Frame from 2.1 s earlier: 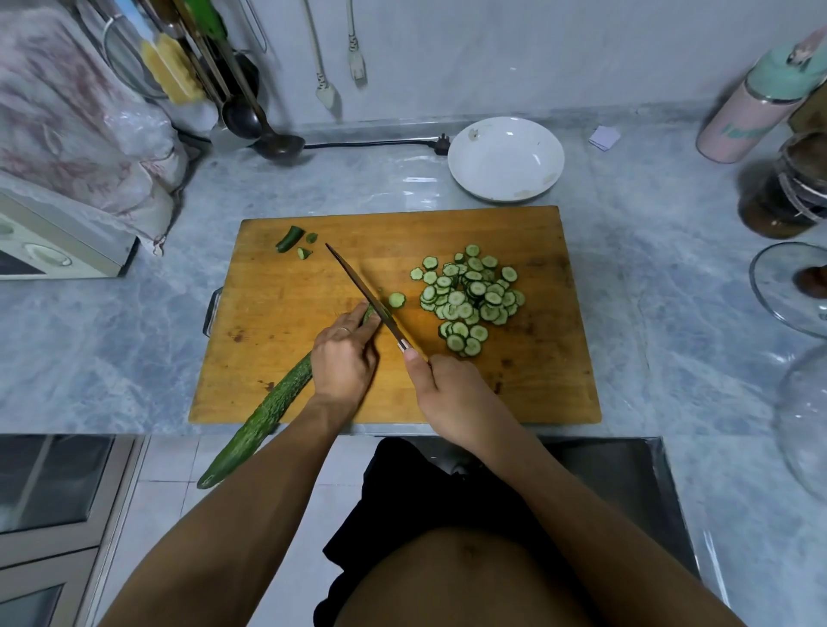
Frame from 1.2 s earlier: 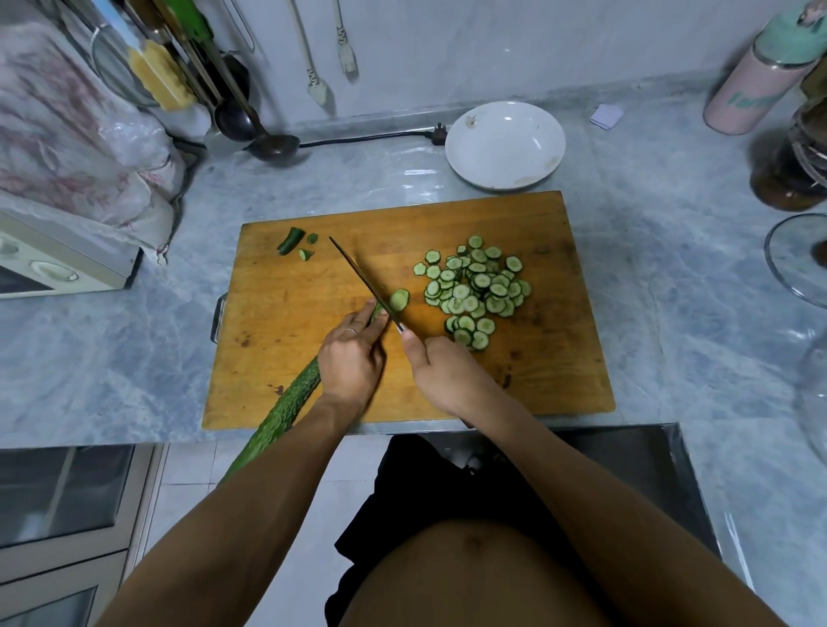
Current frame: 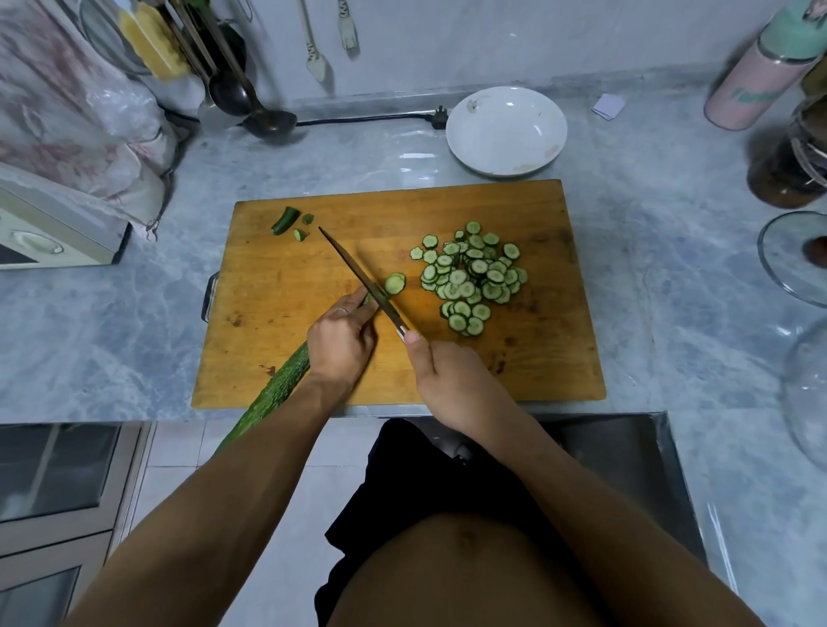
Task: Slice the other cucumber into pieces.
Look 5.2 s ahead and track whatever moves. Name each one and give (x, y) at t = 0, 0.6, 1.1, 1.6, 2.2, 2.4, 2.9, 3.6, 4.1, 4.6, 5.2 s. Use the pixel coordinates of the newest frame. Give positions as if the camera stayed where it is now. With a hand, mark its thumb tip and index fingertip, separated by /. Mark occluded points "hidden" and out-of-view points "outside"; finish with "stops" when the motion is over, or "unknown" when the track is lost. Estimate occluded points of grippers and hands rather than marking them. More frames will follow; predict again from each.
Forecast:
kitchen cleaver: (375, 292) (368, 273) (375, 289) (374, 291) (359, 272) (362, 271) (383, 277) (367, 294) (364, 292) (351, 268) (392, 263)
left hand: (361, 327)/(376, 311) (364, 325)/(376, 305) (362, 321)/(375, 306) (362, 324)/(377, 311) (363, 326)/(375, 312) (363, 320)/(375, 308) (363, 315)/(375, 303) (363, 311)/(370, 300) (361, 310)/(371, 298) (363, 311)/(370, 298) (359, 320)/(369, 298)
right hand: (410, 327)/(423, 383) (400, 302)/(412, 355) (409, 323)/(430, 379) (409, 326)/(425, 379) (389, 303)/(403, 360) (392, 303)/(403, 356) (418, 306)/(438, 361) (405, 329)/(427, 378) (402, 326)/(422, 374) (382, 299)/(397, 352) (420, 294)/(441, 349)

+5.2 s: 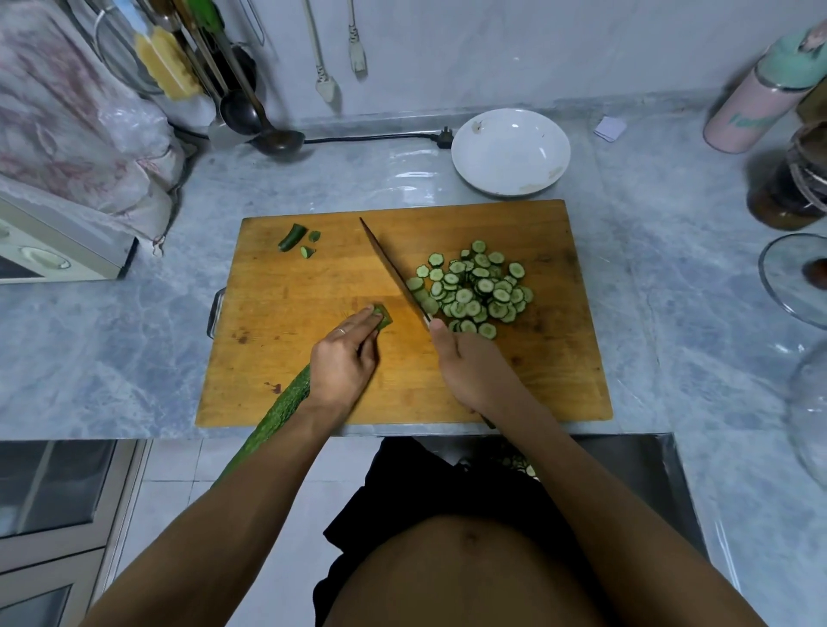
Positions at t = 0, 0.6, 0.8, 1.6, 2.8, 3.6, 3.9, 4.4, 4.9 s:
kitchen cleaver: (403, 284) (378, 316) (372, 312) (407, 288) (358, 306) (379, 295) (372, 307) (364, 307) (369, 290)
right hand: (431, 316)/(452, 370) (413, 353)/(431, 403) (409, 351)/(418, 396) (430, 317)/(439, 378) (387, 343)/(398, 385) (408, 334)/(421, 388) (401, 347)/(410, 395) (395, 353)/(408, 408) (392, 324)/(397, 369)

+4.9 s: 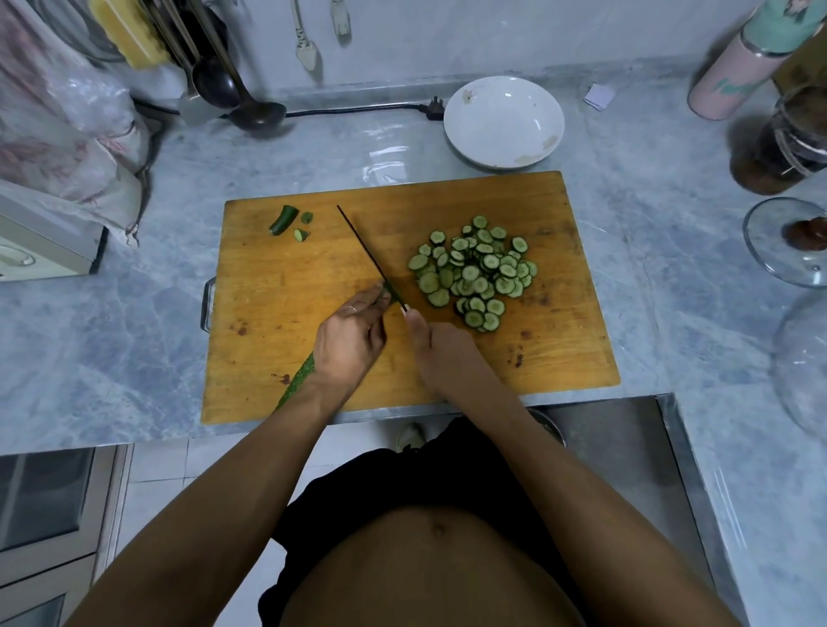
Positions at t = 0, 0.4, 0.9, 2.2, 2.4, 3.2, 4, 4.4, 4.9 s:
kitchen cleaver: (381, 273) (406, 264) (381, 288) (396, 285) (387, 294) (379, 277) (379, 295) (377, 290) (381, 269)
right hand: (409, 307)/(413, 352) (435, 305)/(444, 356) (416, 329)/(424, 376) (433, 327)/(449, 381) (424, 337)/(442, 390) (411, 310)/(414, 360) (415, 338)/(431, 391) (413, 326)/(425, 377) (412, 304)/(424, 366)

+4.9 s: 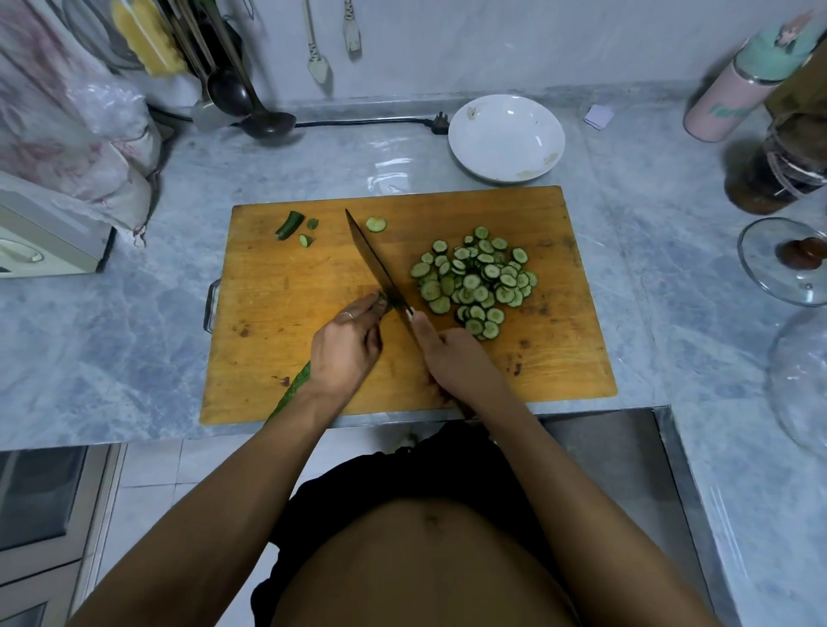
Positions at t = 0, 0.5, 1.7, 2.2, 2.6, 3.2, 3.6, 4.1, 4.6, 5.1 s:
kitchen cleaver: (384, 273) (385, 294) (366, 278) (357, 265) (378, 258) (425, 257) (447, 253) (446, 261) (439, 307) (438, 290)
long green cucumber: (301, 376) (303, 375) (291, 352) (290, 353) (289, 354) (298, 354) stops
pile of cucumber slices: (476, 279) (476, 279) (476, 279) (476, 279) (476, 279) (476, 279) (476, 279) (484, 269) (485, 268) (496, 263)
round cucumber slice: hidden hidden hidden (389, 302) (411, 339) (411, 339) (430, 340) (416, 308) hidden hidden
left hand: (370, 331)/(384, 305) (369, 327)/(382, 304) (353, 308)/(368, 298) (352, 314)/(365, 306) (354, 307)/(370, 286) (437, 346)/(428, 323) (439, 347)/(423, 318) (379, 281)/(388, 265) (426, 286)/(458, 275) (438, 264)/(474, 263)
right hand: (414, 307)/(424, 370) (424, 336)/(446, 397) (399, 321)/(409, 385) (382, 305)/(390, 363) (411, 291)/(416, 354) (464, 284)/(456, 342) (487, 285)/(488, 344) (489, 317)/(528, 358) (460, 333)/(507, 352) (463, 319)/(507, 340)

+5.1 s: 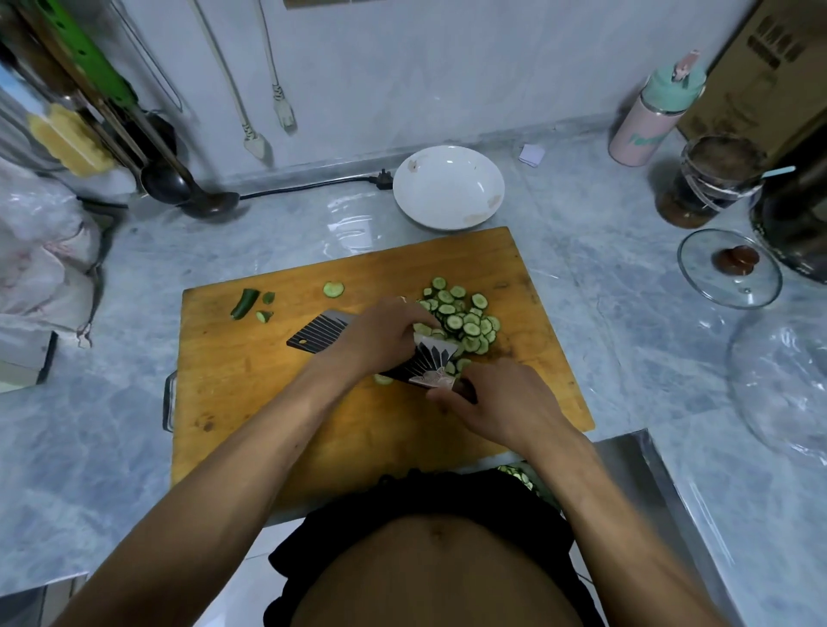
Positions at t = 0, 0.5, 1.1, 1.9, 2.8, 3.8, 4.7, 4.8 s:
kitchen cleaver: (401, 359) (392, 339) (384, 339) (327, 368) (325, 355) (340, 369) (346, 345) (362, 342)
pile of cucumber slices: (455, 319) (440, 318) (435, 336) stops
left hand: (398, 329)/(434, 321) (328, 289)/(339, 289) (310, 337)/(318, 329) (326, 384)/(335, 375) (322, 385)/(333, 370) (328, 389)/(342, 378) (336, 387)/(342, 369) (338, 388)/(342, 371)
right hand: (430, 387)/(477, 399) (428, 374)/(478, 393) (427, 382)/(467, 421) (369, 412)/(398, 460) (358, 395)/(376, 448) (377, 416)/(402, 472) (374, 390)/(379, 438) (388, 386)/(392, 438)

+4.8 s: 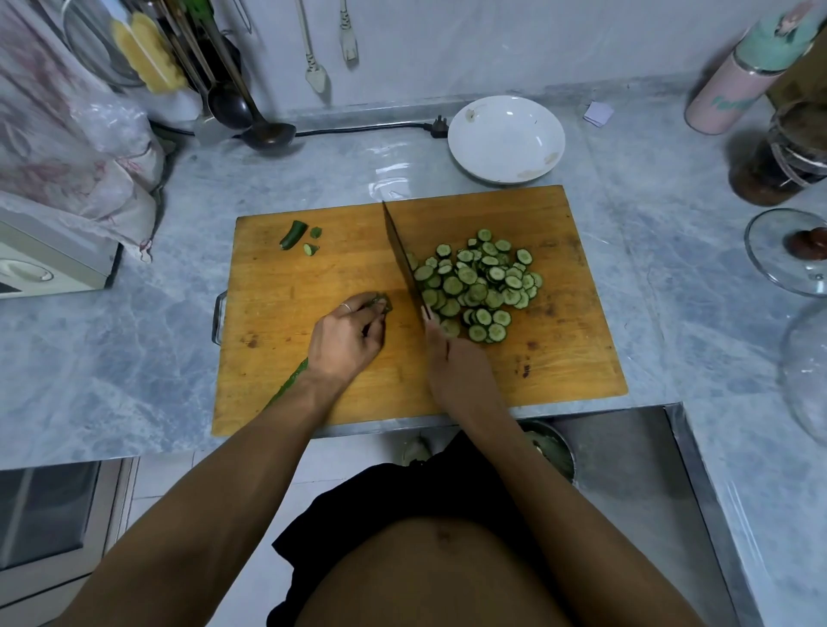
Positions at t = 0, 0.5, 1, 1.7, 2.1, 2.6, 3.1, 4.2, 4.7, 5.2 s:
kitchen cleaver: (408, 274) (383, 291) (377, 291) (400, 268) (384, 282) (373, 282) (404, 272) (375, 292) (422, 280) (396, 299)
left hand: (376, 322)/(382, 308) (372, 318)/(381, 308) (368, 319)/(377, 324) (370, 318)/(378, 307) (371, 315)/(377, 307) (364, 320)/(376, 317) (371, 326)/(380, 312) (365, 325)/(378, 316) (373, 322)/(379, 310) (375, 320)/(386, 308)
right hand: (429, 319)/(426, 371) (408, 336)/(426, 391) (404, 342)/(422, 394) (423, 315)/(427, 370) (413, 332)/(425, 390) (401, 325)/(411, 379) (424, 319)/(426, 372) (401, 336)/(409, 385) (445, 326)/(450, 383) (421, 347)/(443, 405)

